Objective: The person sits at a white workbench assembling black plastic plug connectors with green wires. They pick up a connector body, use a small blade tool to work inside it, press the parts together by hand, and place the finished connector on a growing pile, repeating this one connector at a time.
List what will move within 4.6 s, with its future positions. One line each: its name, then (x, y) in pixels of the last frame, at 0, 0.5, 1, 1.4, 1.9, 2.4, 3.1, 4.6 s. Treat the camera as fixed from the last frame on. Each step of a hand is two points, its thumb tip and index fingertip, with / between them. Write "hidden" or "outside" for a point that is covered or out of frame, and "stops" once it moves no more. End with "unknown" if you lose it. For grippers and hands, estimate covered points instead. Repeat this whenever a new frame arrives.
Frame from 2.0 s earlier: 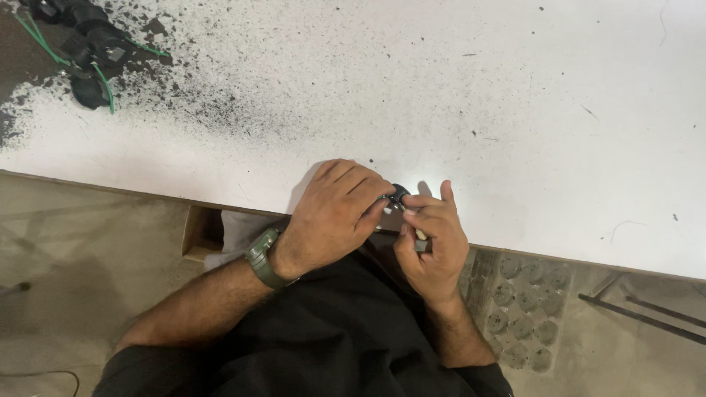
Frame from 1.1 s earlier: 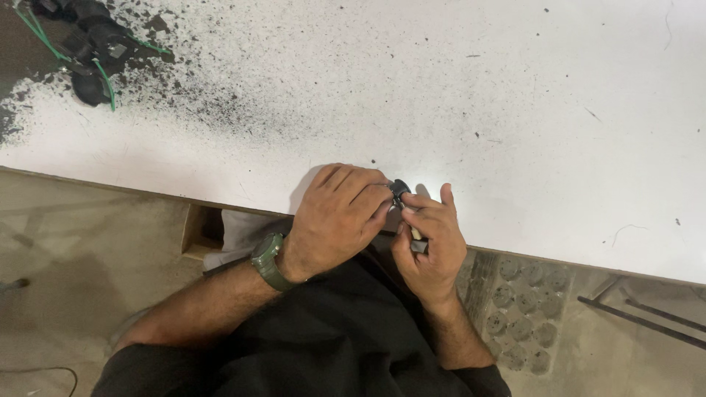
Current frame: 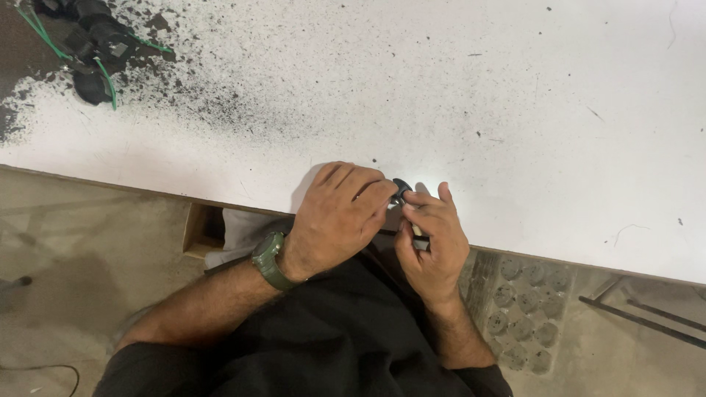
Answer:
left hand: (386, 202)/(390, 185) (385, 199)/(391, 186) (380, 201)/(391, 186) (379, 200)/(389, 185) (381, 198)/(389, 185) (386, 205)/(392, 185) (388, 216)/(389, 202) (373, 205)/(388, 190)

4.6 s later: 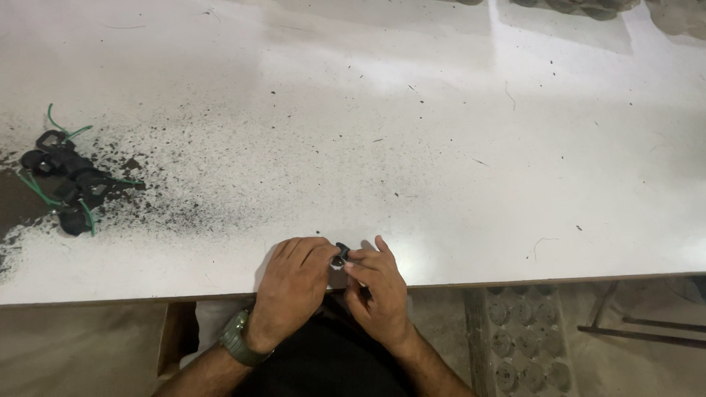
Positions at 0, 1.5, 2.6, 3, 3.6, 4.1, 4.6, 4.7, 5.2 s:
black plug connector with green wire: (341, 254) (343, 255) (346, 257) (347, 256) (345, 253) (345, 256) (343, 264) (343, 265) (353, 279)
small blade tool with cream handle: (359, 282) (367, 279) (371, 285) (371, 283) (364, 278) (367, 282) (364, 291) (363, 291) (371, 303)
left hand: (325, 263)/(334, 247) (339, 264)/(337, 253) (340, 265)/(339, 255) (338, 265)/(342, 251) (335, 262)/(338, 251) (336, 263)/(340, 251) (333, 271)/(337, 260) (334, 271)/(339, 260) (343, 282)/(347, 272)
right hand: (351, 277)/(347, 267) (359, 275)/(354, 266) (362, 277)/(357, 270) (363, 277)/(356, 269) (355, 275)/(353, 262) (358, 277)/(355, 267) (355, 284)/(349, 275) (356, 284)/(350, 276) (361, 295)/(356, 287)

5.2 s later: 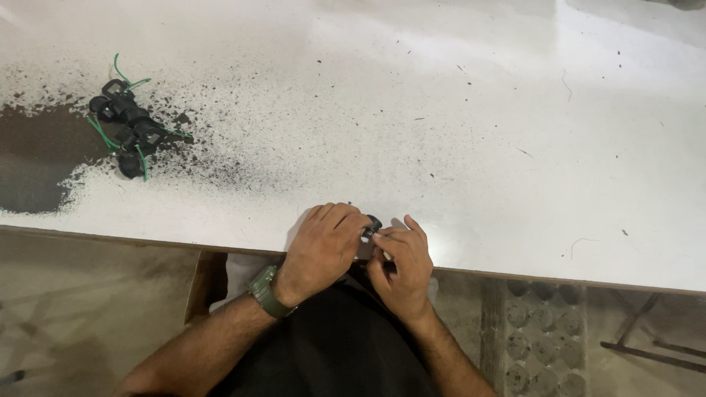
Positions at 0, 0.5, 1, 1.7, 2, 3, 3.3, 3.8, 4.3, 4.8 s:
black plug connector with green wire: (372, 226) (372, 225) (372, 226) (367, 218) (373, 211) (499, 170) stops
black plug connector with green wire: (131, 165) (131, 165) (131, 165) (131, 165) (131, 165) (145, 151) (148, 164) (213, 166) (251, 173) (274, 183)
small blade tool with cream handle: (386, 255) (388, 255) (388, 257) (374, 230) (376, 215) (472, 184) (460, 178) (461, 178) (451, 177) (409, 189)
left hand: (362, 230)/(367, 221) (364, 232)/(370, 220) (361, 235)/(363, 220) (350, 215)/(351, 205) (351, 227)/(356, 205) (157, 126)/(114, 118) (159, 143)/(138, 136) (214, 156)/(203, 136) (248, 169)/(233, 154) (272, 177)/(254, 172)
right hand: (377, 248)/(374, 237) (379, 246)/(376, 236) (378, 248)/(377, 236) (367, 224)/(366, 212) (368, 213)/(370, 200) (466, 184)/(475, 174) (456, 181)/(464, 171) (457, 181)/(467, 170) (451, 190)/(445, 179) (413, 205)/(407, 195)

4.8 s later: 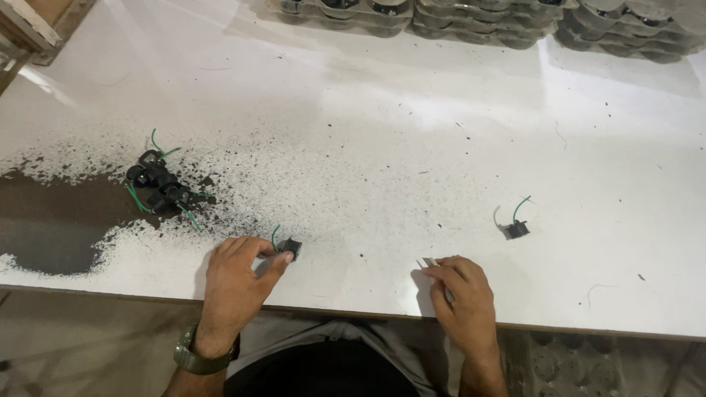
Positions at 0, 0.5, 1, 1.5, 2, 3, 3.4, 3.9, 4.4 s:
black plug connector with green wire: (289, 248) (294, 258) (308, 260) (315, 257) (313, 268) (330, 271) (331, 269) (324, 269) (318, 264)
small blade tool with cream handle: (430, 265) (437, 273) (441, 277) (439, 278) (440, 280) (443, 284) (443, 282) (468, 270) (464, 261)
left hand: (290, 258)/(272, 253) (293, 258)/(284, 249) (306, 277)/(306, 266) (305, 277)/(306, 267) (314, 285)/(315, 278) (330, 291)/(329, 282) (331, 288)/(332, 279) (319, 289)/(324, 280) (312, 278)/(317, 271)
right hand: (436, 281)/(429, 271) (441, 288)/(435, 280) (443, 291)/(437, 282) (443, 295)/(437, 284) (442, 297)/(437, 287) (447, 302)/(441, 292) (447, 300)/(440, 290) (462, 289)/(462, 275) (459, 280)/(457, 268)

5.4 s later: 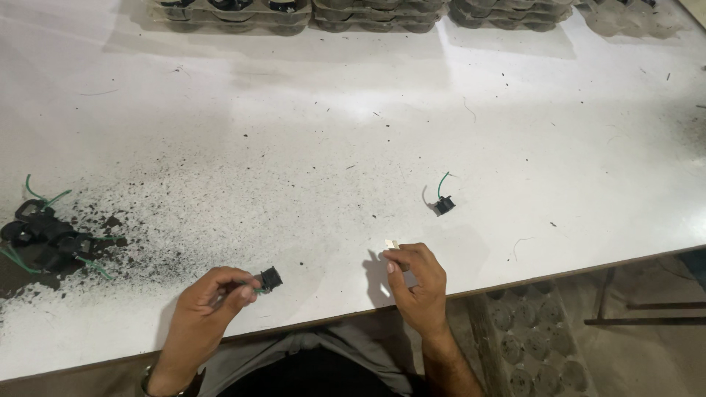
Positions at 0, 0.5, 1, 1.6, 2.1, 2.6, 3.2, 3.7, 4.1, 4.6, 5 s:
black plug connector with green wire: (269, 279) (268, 280) (270, 274) (279, 275) (273, 279) (271, 275) (285, 282) (329, 311) (335, 310) (343, 306) (348, 305)
small blade tool with cream handle: (393, 246) (388, 246) (390, 248) (392, 248) (389, 252) (390, 251) (376, 256) (342, 287) (347, 288) (350, 282) (367, 314)
left hand: (252, 287)/(257, 277) (253, 286)/(247, 271) (259, 295)/(258, 278) (274, 295)/(273, 273) (265, 299)/(265, 281) (261, 293)/(261, 274) (277, 302)/(280, 289) (315, 329)/(315, 316) (318, 324)/(322, 309) (329, 309)/(327, 296) (333, 318)/(335, 305)
right hand: (390, 262)/(386, 253) (385, 262)/(382, 253) (389, 265)/(384, 255) (390, 263)/(385, 254) (387, 268)/(383, 259) (387, 268)/(383, 258) (372, 278)/(369, 264) (338, 324)/(335, 295) (337, 322)/(342, 297) (340, 322)/(342, 291) (359, 313)/(362, 305)

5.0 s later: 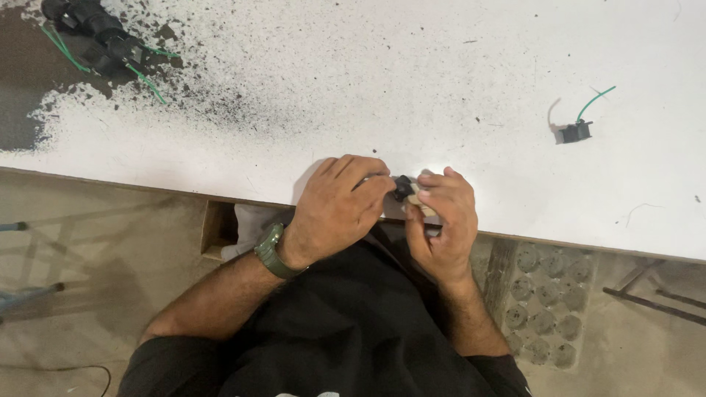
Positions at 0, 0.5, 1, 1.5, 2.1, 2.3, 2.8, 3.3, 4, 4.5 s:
small blade tool with cream handle: (419, 203) (421, 208) (423, 212) (423, 216) (427, 219) (428, 216) (426, 215) (424, 216) (398, 200) (398, 202)
right hand: (409, 200)/(419, 192) (417, 202)/(421, 199) (413, 202)/(416, 200) (412, 201)/(414, 203) (416, 206)/(416, 207) (416, 204)/(418, 202) (417, 199)/(416, 201) (413, 203)/(413, 199) (400, 206)/(399, 204) (398, 209)/(397, 206)

